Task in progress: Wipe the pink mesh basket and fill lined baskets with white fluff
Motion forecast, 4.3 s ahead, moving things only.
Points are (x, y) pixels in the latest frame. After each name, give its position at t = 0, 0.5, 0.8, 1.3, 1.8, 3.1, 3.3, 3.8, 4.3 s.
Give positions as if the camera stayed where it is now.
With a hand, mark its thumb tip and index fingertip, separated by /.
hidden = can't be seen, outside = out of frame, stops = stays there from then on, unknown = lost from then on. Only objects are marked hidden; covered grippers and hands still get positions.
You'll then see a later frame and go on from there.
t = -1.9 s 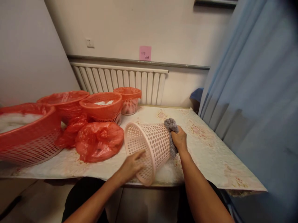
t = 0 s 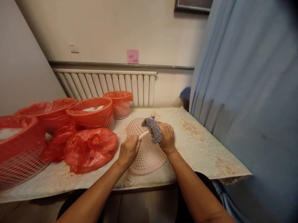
pink mesh basket: (146, 146) (143, 145) (141, 146) (140, 146) (139, 142) (141, 141) (141, 140) (148, 142) (150, 143)
gray cleaning cloth: (153, 129) (163, 128) (163, 128) (147, 135) (160, 127) (169, 130) (151, 145) (147, 143) (141, 150)
left hand: (139, 141)/(138, 145) (132, 146)/(131, 150) (126, 151)/(124, 155) (127, 148)/(125, 143) (123, 148)/(123, 142) (127, 147)/(127, 137) (129, 149)/(128, 138) (135, 158)/(137, 141) (134, 160)/(137, 140)
right hand: (159, 133)/(157, 125) (164, 134)/(167, 128) (163, 135)/(165, 131) (154, 137)/(151, 129) (160, 133)/(161, 128) (169, 132)/(169, 130) (154, 138)/(154, 137) (148, 137)/(146, 134) (138, 159)/(135, 155)

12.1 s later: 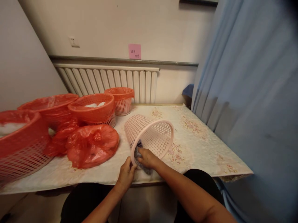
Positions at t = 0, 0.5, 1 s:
gray cleaning cloth: (139, 154) (142, 149) (142, 146)
left hand: (135, 164)/(136, 162) (137, 157)/(136, 161) (136, 151)/(134, 158)
right hand: (138, 158)/(135, 152) (143, 155)/(138, 150) (143, 155)/(140, 151)

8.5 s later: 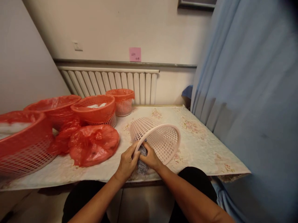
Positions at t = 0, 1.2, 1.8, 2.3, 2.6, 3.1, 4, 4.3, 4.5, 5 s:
pink mesh basket: (154, 141) (147, 135) (149, 135) (148, 135) (147, 136) (148, 136) (149, 134) (148, 138) (145, 140) (144, 141)
gray cleaning cloth: (143, 157) (142, 152) (144, 151) (142, 153) (142, 156) (141, 156) (142, 137) (143, 130) (153, 123) (165, 139)
left hand: (138, 151)/(140, 141) (133, 149)/(132, 148) (137, 152)/(135, 151) (136, 153)/(135, 152) (138, 158)/(135, 160) (136, 159)/(134, 159) (135, 152)/(134, 156) (135, 154)/(133, 158) (134, 156)/(133, 160) (131, 159)/(129, 164)
right hand: (138, 154)/(137, 142) (142, 157)/(137, 146) (143, 155)/(138, 145) (141, 156)/(136, 146) (140, 156)/(136, 146) (141, 157)/(136, 146) (138, 154)/(130, 143) (143, 142)/(136, 135) (152, 134)/(149, 124) (169, 132)/(171, 128)

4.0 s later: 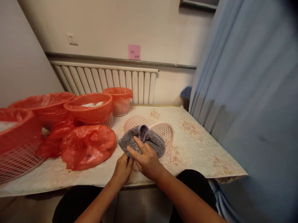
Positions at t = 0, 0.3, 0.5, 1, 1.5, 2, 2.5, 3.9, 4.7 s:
pink mesh basket: (148, 136) (147, 140) (144, 142) (143, 144) (140, 144) (139, 146) (138, 146) (141, 151) (141, 149)
gray cleaning cloth: (142, 140) (143, 132) (153, 124) (165, 141) (162, 131) (155, 129) (163, 140) (158, 132) (165, 137)
left hand: (134, 155)/(133, 159) (134, 157)/(132, 162) (133, 159)/(131, 164) (129, 163)/(127, 168) (123, 157)/(121, 154) (125, 144)/(132, 136) (126, 140)/(131, 134) (131, 149)/(133, 138) (128, 149)/(132, 140)
right hand: (137, 158)/(128, 146) (142, 145)/(135, 138) (152, 136)/(149, 126) (169, 133)/(171, 130) (163, 133)/(163, 129) (157, 136)/(155, 129) (165, 137)/(169, 131) (158, 138)/(157, 134) (166, 136)/(168, 128)

